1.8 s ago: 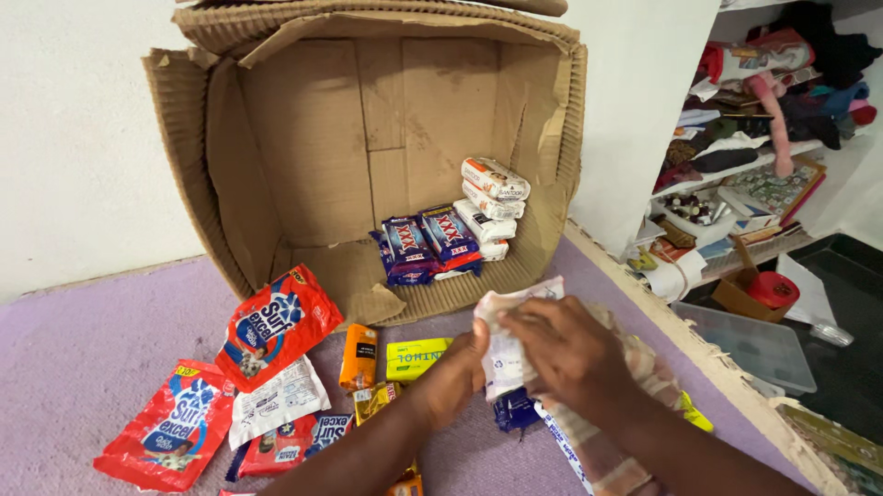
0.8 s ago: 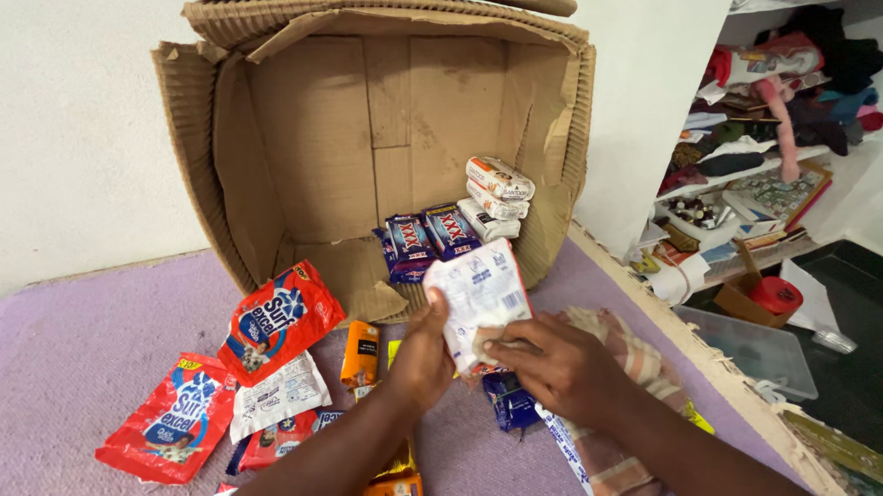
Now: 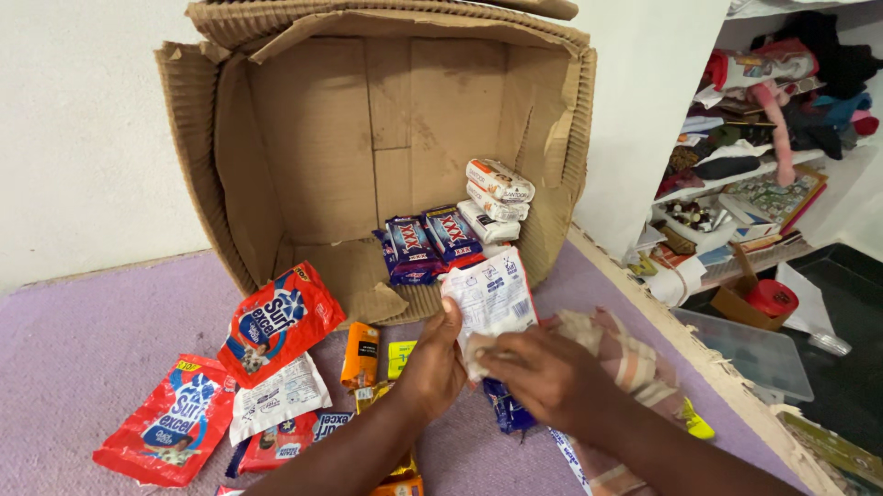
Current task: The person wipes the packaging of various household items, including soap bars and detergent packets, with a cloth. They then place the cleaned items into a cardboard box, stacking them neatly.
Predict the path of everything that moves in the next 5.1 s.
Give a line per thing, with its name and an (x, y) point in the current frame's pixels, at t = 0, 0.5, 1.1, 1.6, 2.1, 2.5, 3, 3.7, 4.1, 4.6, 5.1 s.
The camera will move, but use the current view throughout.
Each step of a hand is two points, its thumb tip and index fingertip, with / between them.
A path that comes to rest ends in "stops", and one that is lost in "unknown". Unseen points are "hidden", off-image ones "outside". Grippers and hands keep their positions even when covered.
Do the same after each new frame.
red Surf Excel detergent packet with white back: (491, 303) (493, 316) (509, 315) (508, 327) (508, 325) (504, 316) (513, 334) (514, 330) (509, 338) (506, 323) (510, 333)
beige and maroon checked cloth: (621, 386) (614, 420) (625, 383) (617, 421) (625, 399) (624, 380) (629, 399) (614, 410) (625, 402) (625, 387) (616, 424)
left hand: (447, 298)/(494, 302) (459, 305)/(496, 307) (465, 310)/(510, 316) (489, 324)/(519, 326) (480, 320)/(512, 349) (449, 307)/(513, 306) (476, 329)/(513, 306) (499, 332)/(516, 293) (490, 325)/(519, 299) (456, 309)/(517, 305) (460, 307)/(513, 312)
right hand: (505, 379)/(483, 354) (541, 323)/(527, 296) (508, 362)/(489, 333) (548, 315)/(540, 284) (515, 336)/(508, 303) (510, 377)/(488, 361) (535, 345)/(513, 317) (562, 314)/(541, 282) (539, 335)/(517, 304) (523, 374)/(495, 357) (557, 322)/(539, 295)

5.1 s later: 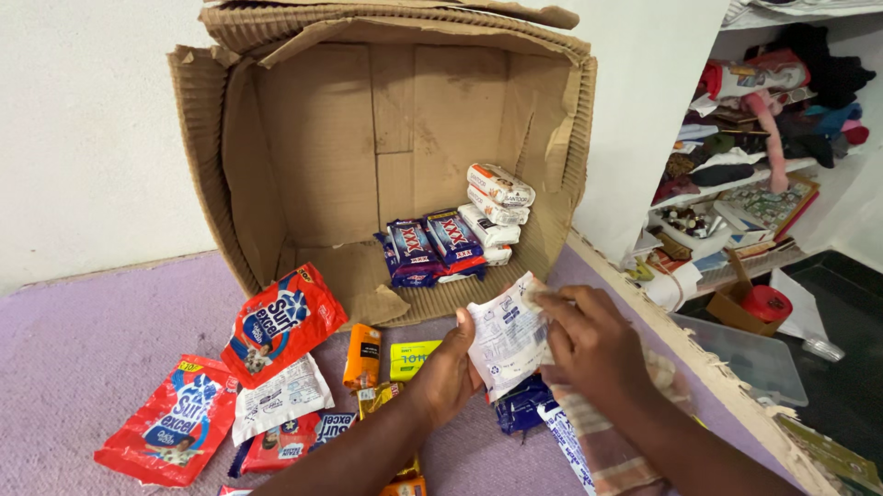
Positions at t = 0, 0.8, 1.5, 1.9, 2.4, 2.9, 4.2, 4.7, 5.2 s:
red Surf Excel detergent packet with white back: (509, 335) (486, 313) (484, 296) (460, 291) (472, 312) (528, 265) (505, 297) (526, 313) (530, 317)
beige and maroon checked cloth: (614, 424) (613, 426) (615, 381) (612, 425) (602, 427) (601, 423) (618, 403) (616, 420) (618, 419)
left hand: (460, 309)/(512, 315) (422, 285)/(479, 281) (419, 275)/(473, 269) (392, 264)/(451, 251) (399, 270)/(468, 267) (453, 287)/(447, 260) (457, 306)/(503, 306) (504, 337)/(520, 314) (520, 364)/(527, 337)
right hand: (555, 324)/(538, 297) (547, 329)/(530, 306) (495, 393)/(476, 368) (539, 334)/(524, 311) (521, 354)/(514, 329) (543, 318)/(547, 307) (516, 365)/(494, 344) (527, 340)/(512, 316) (526, 344)/(506, 315)

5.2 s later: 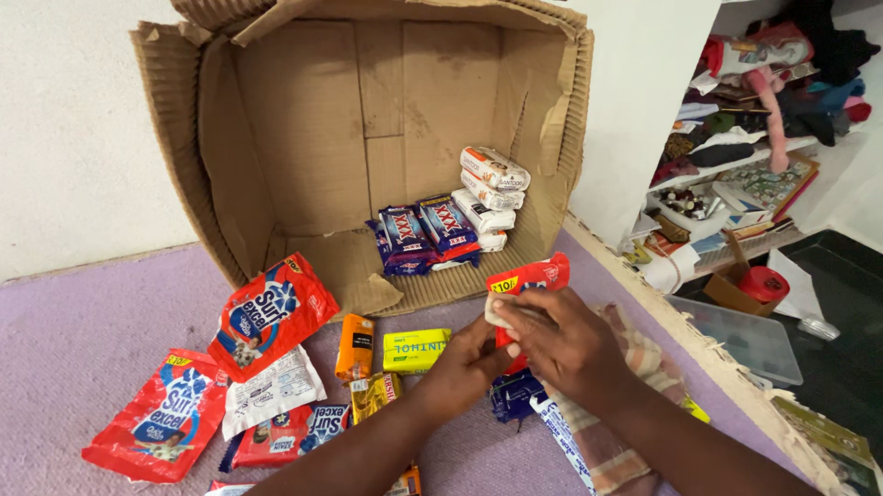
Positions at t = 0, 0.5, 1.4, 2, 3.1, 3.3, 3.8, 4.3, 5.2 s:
red Surf Excel detergent packet with white back: (527, 303) (519, 310) (509, 296) (502, 296) (443, 254) (486, 288) (534, 253) (545, 252) (534, 232)
beige and maroon checked cloth: (617, 406) (603, 409) (619, 397) (614, 412) (604, 404) (589, 396) stops
left hand: (517, 350)/(523, 323) (510, 344)/(523, 311) (498, 336)/(503, 296) (489, 322)/(494, 288) (412, 263)/(428, 245) (453, 285)/(471, 271) (459, 296)/(444, 259) (485, 325)/(470, 277) (494, 336)/(480, 286)
right hand: (522, 332)/(501, 302) (550, 298)/(538, 266) (519, 344)/(489, 322) (547, 306)/(536, 277) (519, 335)/(504, 320) (525, 314)/(518, 297) (550, 286)/(553, 285) (548, 276)/(553, 270) (539, 256)/(544, 254)

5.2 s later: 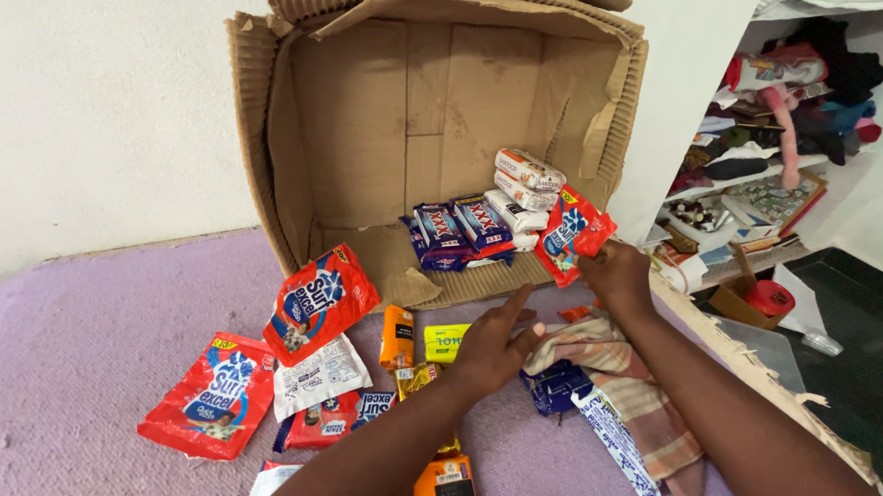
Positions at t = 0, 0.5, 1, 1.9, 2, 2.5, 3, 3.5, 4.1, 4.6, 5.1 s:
beige and maroon checked cloth: (629, 383) (629, 383) (629, 383) (644, 369) (649, 364) (646, 361) (636, 356) (628, 383) stops
orange and white Haan soap bar: (573, 314) (573, 314) (573, 314) (573, 314) (573, 314) (592, 340) (539, 291) (542, 302) (531, 297) (535, 319) (536, 308)
left hand: (540, 331)/(524, 283) (539, 331)/(529, 294) (533, 327)/(530, 300) (504, 288)/(515, 270) (536, 325)/(533, 283) (547, 372)/(540, 322) (502, 299)/(513, 290) (494, 294)/(512, 288) (486, 289)/(501, 277) (480, 276)/(511, 288) (467, 270)/(509, 275)
right hand: (577, 258)/(581, 256) (573, 261)/(579, 264) (571, 266)/(582, 271) (618, 272)/(602, 261) (629, 266)/(612, 254) (626, 267)/(610, 257) (612, 257)/(602, 246) (539, 298)/(545, 267) (520, 347)/(506, 323) (537, 304)/(523, 277) (529, 368)/(502, 359)

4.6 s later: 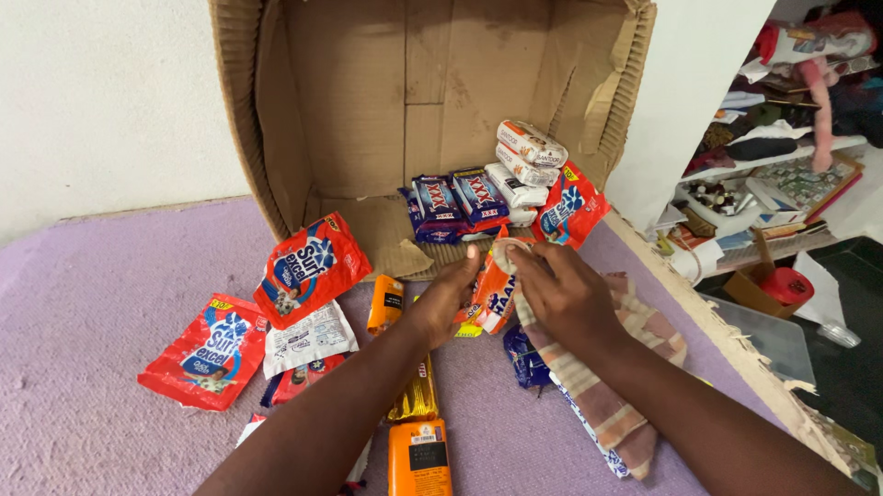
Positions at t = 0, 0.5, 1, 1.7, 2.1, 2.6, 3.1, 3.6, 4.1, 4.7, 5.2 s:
beige and maroon checked cloth: (607, 365) (609, 367) (604, 358) (612, 366) (613, 368) (618, 369) (619, 367) (622, 376) (624, 374) (624, 370) (618, 362)
orange and white Haan soap bar: (497, 287) (494, 275) (493, 285) (496, 280) (496, 280) (508, 272) (513, 281) (526, 273) (501, 275) (503, 297) (504, 292)
left hand: (471, 248)/(503, 262) (457, 241)/(501, 249) (479, 253)/(504, 260) (475, 249)/(502, 264) (493, 268)/(505, 254) (483, 254)/(513, 263) (478, 254)/(517, 267) (491, 262)/(512, 257) (466, 249)/(489, 250) (483, 257)/(517, 271) (470, 247)/(517, 282)
right hand: (522, 278)/(509, 250) (510, 341)/(483, 330) (541, 266)/(529, 249) (517, 300)/(504, 280) (530, 286)/(527, 270) (517, 305)/(509, 291) (521, 292)/(510, 269) (532, 311)/(517, 299) (529, 299)/(520, 283) (520, 301)/(516, 285) (501, 361)/(491, 350)

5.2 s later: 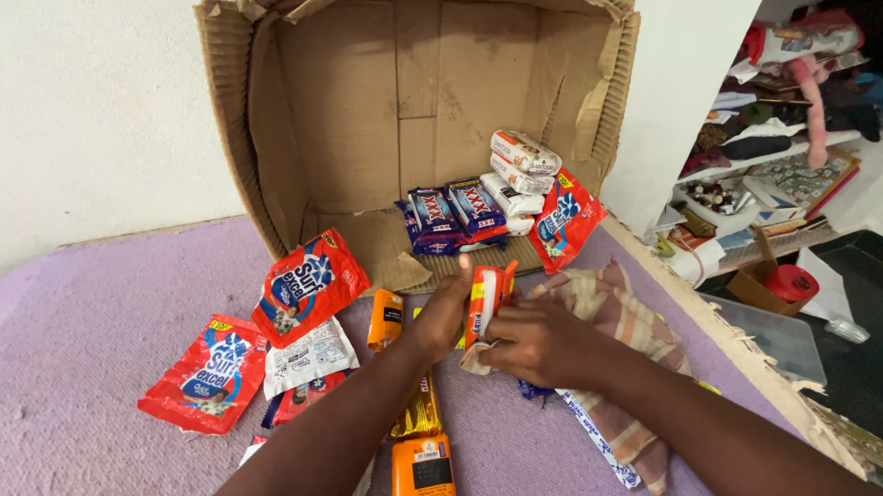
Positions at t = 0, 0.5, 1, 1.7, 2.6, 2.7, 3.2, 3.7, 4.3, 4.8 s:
left hand: (461, 256)/(511, 288) (458, 257)/(507, 273) (455, 255)/(507, 279) (466, 263)/(487, 274) (470, 264)/(493, 280) (470, 264)/(492, 279) (475, 266)/(497, 280) (475, 264)/(498, 283) (473, 263)/(501, 279) (467, 256)/(507, 285)
right hand: (498, 370)/(487, 360) (502, 307)/(492, 283) (496, 344)/(471, 327) (508, 361)/(488, 348) (521, 356)/(512, 345) (517, 352)/(501, 340) (515, 292)/(513, 269) (499, 355)/(488, 342) (521, 329)/(508, 318) (514, 297)/(502, 275)

